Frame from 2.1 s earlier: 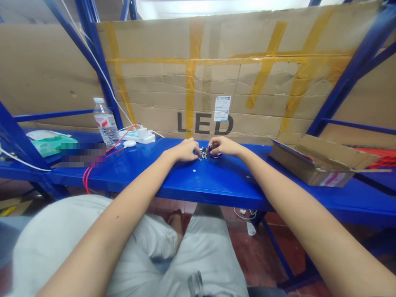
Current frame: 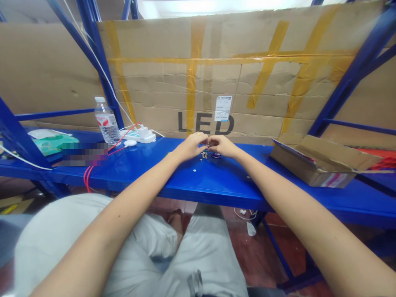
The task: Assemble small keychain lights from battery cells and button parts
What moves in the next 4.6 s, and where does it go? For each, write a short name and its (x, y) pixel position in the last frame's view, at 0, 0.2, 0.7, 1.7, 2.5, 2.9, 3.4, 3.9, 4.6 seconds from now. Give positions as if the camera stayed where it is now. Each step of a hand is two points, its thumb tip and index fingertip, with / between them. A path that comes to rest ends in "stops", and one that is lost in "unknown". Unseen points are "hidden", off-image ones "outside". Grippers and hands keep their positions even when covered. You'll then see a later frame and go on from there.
left hand: (207, 146)/(208, 147) (208, 147)/(208, 149) (199, 157)/(203, 159) (200, 159)/(199, 161) (204, 146)/(207, 145) (206, 147)/(209, 148) (191, 153)/(195, 153) (198, 147)/(199, 148) (200, 147)/(201, 150)

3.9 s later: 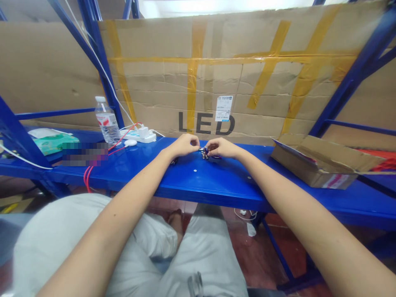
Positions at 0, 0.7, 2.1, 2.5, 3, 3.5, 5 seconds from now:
blue-purple keychain light body: (206, 149) (204, 146) (203, 143) (202, 140) (203, 141) (205, 143) (205, 144)
left hand: (198, 147)/(199, 148) (201, 147)/(202, 150) (202, 144)/(208, 135) (202, 143)/(207, 132) (204, 143)/(204, 142) (203, 141)/(203, 147) (206, 145)/(205, 145)
right hand: (208, 156)/(206, 152) (207, 156)/(204, 153) (204, 143)/(205, 144) (206, 142)/(208, 144) (207, 143)/(208, 144) (209, 143)/(210, 147) (205, 145)/(212, 150)

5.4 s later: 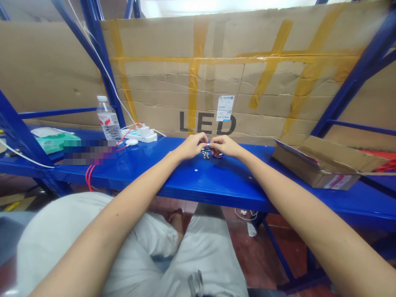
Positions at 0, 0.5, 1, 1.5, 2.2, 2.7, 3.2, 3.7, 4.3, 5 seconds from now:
end cap with keychain clip: hidden hidden hidden (217, 155) (214, 147) stops
right hand: (207, 147)/(213, 150) (211, 144)/(215, 146) (210, 142)/(213, 147) (220, 158)/(217, 159) (210, 145)/(213, 144) (209, 145)/(211, 145) (207, 145)/(213, 144) (205, 145)/(212, 143) (209, 146)/(211, 145) (211, 143)/(211, 144)

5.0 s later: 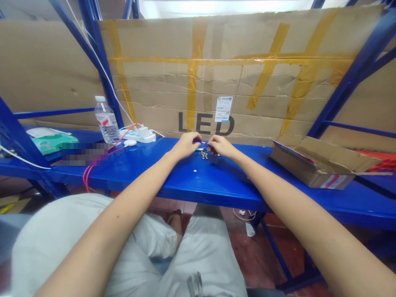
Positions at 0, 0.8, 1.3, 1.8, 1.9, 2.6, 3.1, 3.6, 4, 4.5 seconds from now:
left hand: (199, 143)/(202, 142) (200, 139)/(204, 138) (202, 126)/(207, 133) (192, 116)/(207, 129) (193, 117)/(207, 129) (191, 116)/(207, 130) (194, 118)/(207, 130) (184, 113)/(207, 129) (190, 116)/(207, 130) (188, 115)/(207, 129)
right hand: (209, 143)/(210, 144) (209, 143)/(206, 142) (204, 144)/(209, 146) (201, 146)/(207, 148) (201, 147)/(205, 149) (201, 146)/(209, 147) (201, 146)/(209, 148) stops

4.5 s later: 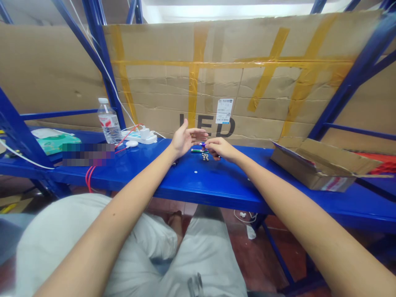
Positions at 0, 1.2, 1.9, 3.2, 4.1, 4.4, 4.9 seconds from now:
purple keychain light body: hidden hidden hidden (184, 153) (204, 147) (212, 143) (212, 144)
end cap with keychain clip: (212, 152) (208, 143) (208, 148) (208, 148) hidden hidden hidden
left hand: (189, 117)/(208, 131) (197, 142)/(198, 143) (189, 145)/(195, 144) (181, 165)/(187, 156) (204, 157)/(205, 143) (207, 147)/(208, 140) (200, 155)/(205, 156)
right hand: (205, 147)/(206, 150) (209, 145)/(206, 141) (216, 147)/(207, 145) (217, 150)/(213, 150) (207, 145)/(208, 149) (208, 143)/(213, 146) (210, 145)/(215, 148)

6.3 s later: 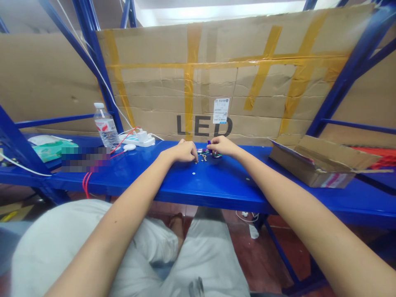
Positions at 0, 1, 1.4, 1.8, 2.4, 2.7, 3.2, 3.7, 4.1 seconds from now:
silver button cell battery: (196, 161) (196, 161) (197, 158) (199, 157) (206, 142) (206, 142) hidden hidden hidden
left hand: (191, 158)/(197, 163) (196, 165)/(199, 162) (196, 163)/(196, 164) (197, 163)/(197, 164) (205, 145)/(208, 143) (206, 145)/(208, 146) (205, 145)/(208, 146) (204, 146)/(206, 147) (193, 144)/(198, 145)
right hand: (208, 148)/(213, 150) (207, 147)/(214, 150) (207, 149)/(213, 150) (207, 150)/(206, 151) (208, 150)/(205, 150) (206, 150)/(204, 150) stops

